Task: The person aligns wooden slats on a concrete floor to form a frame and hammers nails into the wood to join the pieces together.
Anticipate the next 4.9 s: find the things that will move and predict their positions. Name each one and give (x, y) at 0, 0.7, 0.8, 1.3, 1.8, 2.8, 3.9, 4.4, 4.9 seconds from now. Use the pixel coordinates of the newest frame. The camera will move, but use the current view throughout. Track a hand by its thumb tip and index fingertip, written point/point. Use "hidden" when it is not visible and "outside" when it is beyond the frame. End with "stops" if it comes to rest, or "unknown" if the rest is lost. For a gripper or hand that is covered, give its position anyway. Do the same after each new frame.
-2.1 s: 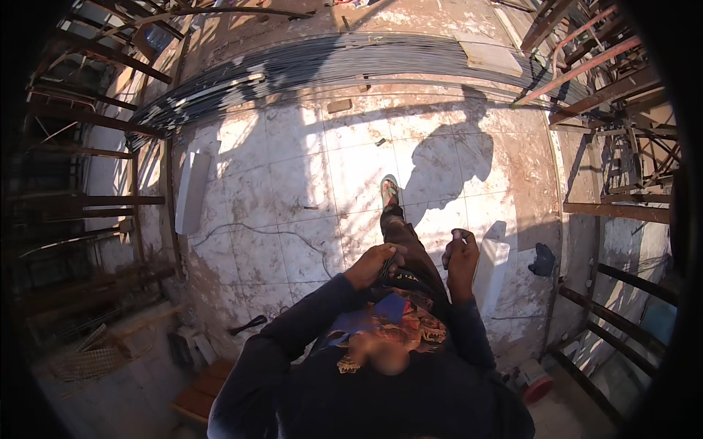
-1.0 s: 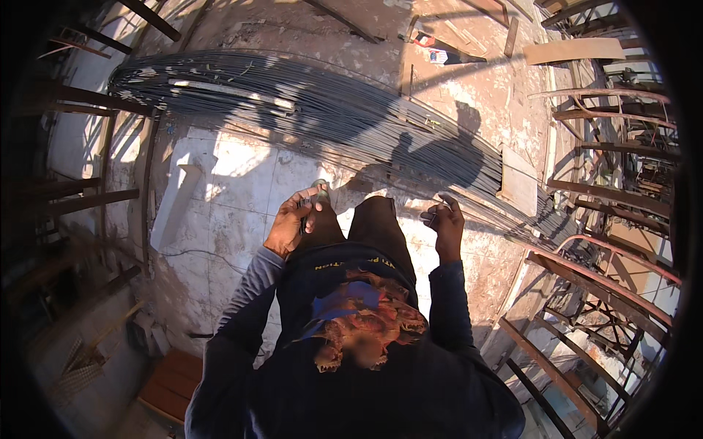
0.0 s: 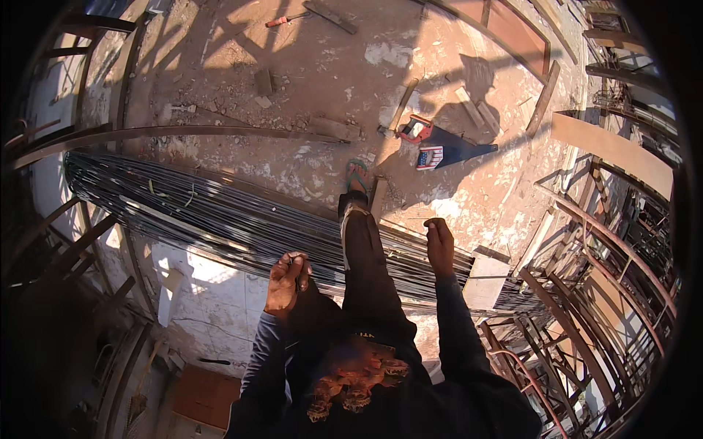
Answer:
wood-framed plywood panel with one open end: (505, 27) (505, 27) (505, 27) (505, 27) (505, 27) outside outside outside outside
left hand: (299, 257)/(304, 255) (273, 48)/(278, 61) (277, 19)/(282, 28) outside outside outside outside outside outside
right hand: (432, 224)/(428, 226) (451, 172)/(447, 183) (446, 142)/(442, 151) (476, 41)/(482, 51) (445, 9)/(453, 3) (429, 3)/(429, 1) outside outside outside

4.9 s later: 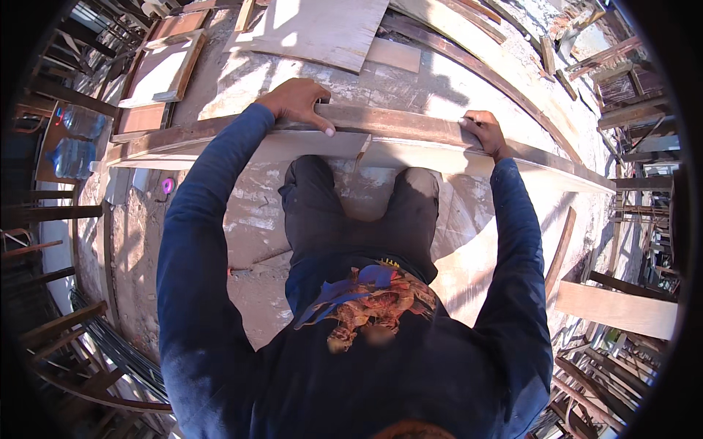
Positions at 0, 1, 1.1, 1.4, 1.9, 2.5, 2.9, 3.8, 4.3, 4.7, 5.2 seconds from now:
wood-framed plywood panel with two cross slats: (261, 143) (284, 123) (287, 122) (292, 121) (294, 117) (278, 118) hidden hidden hidden (229, 129) (193, 148)
wood-framed plywood panel with one open end: (472, 159) (434, 87) (436, 92) (436, 104) (437, 100) (448, 74) (590, 99) (582, 143) (587, 147) (543, 87) (448, 160)
medium dark wooden slat: (384, 123) (371, 116) (372, 117) (376, 115) (378, 109) (383, 110) (413, 120) (385, 127) (394, 132) (406, 115) (368, 120)
left hand: (330, 138)/(324, 107) (305, 148)/(321, 120) (304, 147)/(321, 119) (298, 143)/(321, 115) (301, 135)/(324, 109) (309, 136)/(322, 106) (325, 132)/(334, 108) stops
right hand: (460, 128)/(465, 125) (483, 162)/(485, 129) (486, 164)/(488, 131) (492, 160)/(494, 139) (493, 157)/(494, 135) (484, 154)/(481, 127) (467, 159)/(470, 122) (370, 112)/(376, 118) (376, 120)/(371, 119) (472, 135)/(471, 99) (479, 158)/(487, 129)

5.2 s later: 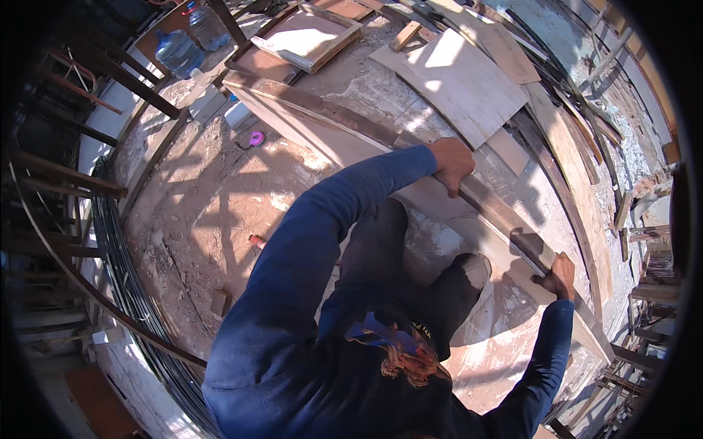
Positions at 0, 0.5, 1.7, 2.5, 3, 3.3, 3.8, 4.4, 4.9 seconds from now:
wood-framed plywood panel with two cross slats: (313, 121) (298, 146) (335, 209) (318, 211) (328, 222) (328, 222) (328, 222) (331, 219) (344, 192)
wood-framed plywood panel with one open end: (522, 269) (540, 297) (466, 318) (423, 325) (423, 325) (423, 325) (423, 325) (443, 319) (455, 303)
medium dark wooden slat: (483, 201) (468, 243) (385, 325) (361, 317) (410, 313) (447, 349) (445, 362) (444, 349) (444, 349)
left hand: (449, 191)/(452, 173) (426, 230)/(432, 212) (361, 302)/(366, 293) (370, 295)/(367, 288) (296, 250)/(294, 254) (312, 283)/(313, 269) (306, 270)/(297, 255) (324, 276)/(328, 265) (346, 256)/(346, 246)
right hand: (538, 277)/(556, 257) (528, 305)/(538, 284) (452, 341)/(453, 336) (401, 314)/(409, 301) (425, 347)/(434, 340) (421, 371)/(430, 368) (422, 370)/(435, 368) (407, 320)/(411, 312) (422, 299)/(433, 293)

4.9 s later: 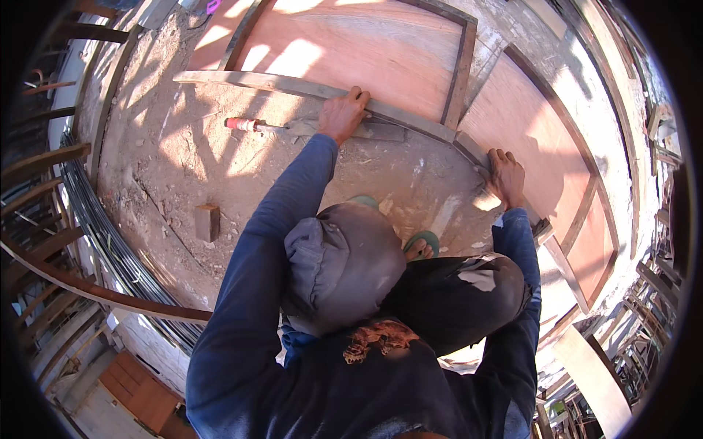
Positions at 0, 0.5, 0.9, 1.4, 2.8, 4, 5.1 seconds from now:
wood-framed plywood panel with two cross slats: (346, 49) (334, 51) (334, 51) (325, 59) (345, 65) (343, 48) (343, 48)
wood-framed plywood panel with one open end: (544, 165) (543, 155) (553, 162) (550, 191) (533, 202) (564, 232) (553, 217)
medium dark wooden slat: (542, 233) (542, 233) (542, 233) (542, 233) (505, 322) (504, 347) hidden
short worn wooden slat: (354, 131) (333, 146) (222, 214) hidden hidden hidden hidden
long reddish-brown wooden slat: (560, 327) (560, 327) (560, 327) (560, 327) (560, 327) (582, 307) (548, 342)
left hand: (367, 114)/(366, 98) (354, 154)/(351, 135) (309, 164)/(305, 136) (370, 145)/(382, 138) (406, 183)/(418, 171) (539, 273)/(545, 267) (536, 190)/(543, 180)
right hand: (479, 169)/(493, 160) (476, 169)/(490, 158) (474, 172)/(485, 161) (453, 192)/(457, 188) (494, 311)/(496, 329) (551, 319)/(551, 330) (552, 279)/(557, 278)

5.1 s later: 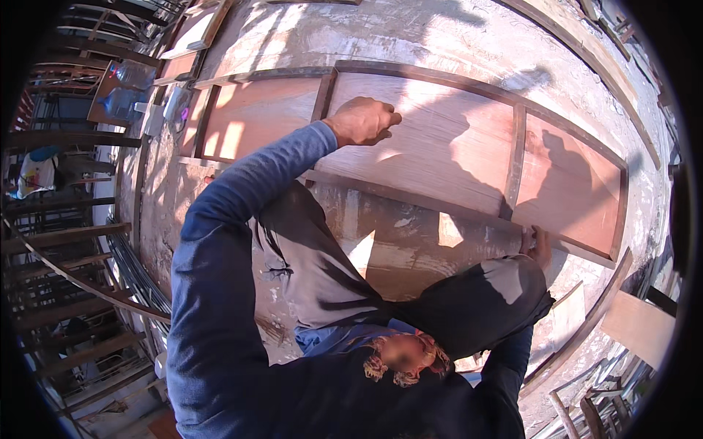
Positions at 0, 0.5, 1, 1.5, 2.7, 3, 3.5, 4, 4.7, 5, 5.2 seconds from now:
wood-framed plywood panel with two cross slats: (253, 119) (265, 132) stops
wood-framed plywood panel with one open end: (467, 154) (409, 141) (406, 137) (421, 142) (432, 147) (437, 151) (420, 135) (422, 137) stops
left hand: (387, 135)/(392, 122) (306, 199)/(319, 171) (307, 193)/(316, 174) (310, 192)/(317, 171) (311, 195)/(319, 183) (310, 197)/(317, 183) (314, 198)/(320, 181) (315, 196)/(319, 178) (315, 176)/(316, 149) stops
right hand: (527, 228)/(535, 224) (428, 265)/(430, 271) (336, 201)/(337, 178) (351, 191)/(349, 185) (387, 81)/(397, 74) (389, 83)/(396, 76) (341, 184)/(348, 169) (341, 197)/(342, 189) stops

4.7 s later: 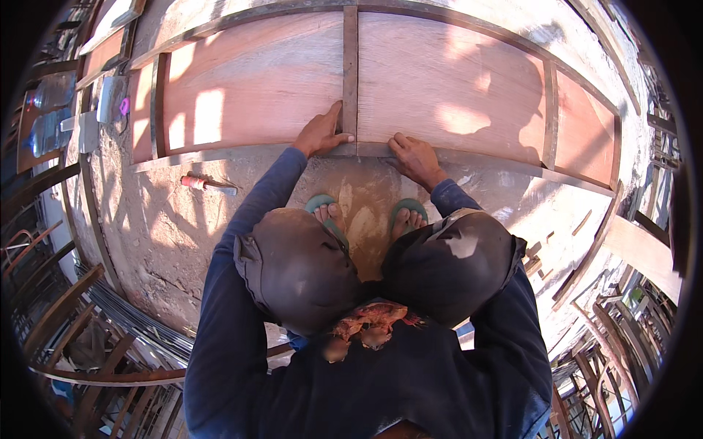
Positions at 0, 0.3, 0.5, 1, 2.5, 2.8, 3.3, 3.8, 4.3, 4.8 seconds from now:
medium dark wooden slat: hidden hidden hidden hidden (484, 297) (518, 253) (385, 171) (405, 183) (361, 152) (455, 195)
left hand: (349, 136)/(342, 102) (355, 139)/(344, 102) (354, 137)/(347, 101) (361, 146)/(343, 118) (302, 156)/(303, 174) (304, 172)/(303, 189) (281, 175)/(283, 176) (317, 175)/(320, 164) (269, 143)/(268, 143) (238, 158)/(223, 144)
right hand: (394, 160)/(395, 147) (396, 160)/(396, 148) (397, 159)/(397, 148) (391, 157)/(395, 145) (470, 303)/(479, 310) (498, 274)/(511, 271) (437, 204)/(443, 175) (452, 204)/(456, 180) (409, 166)/(403, 141) (478, 222)/(489, 207)

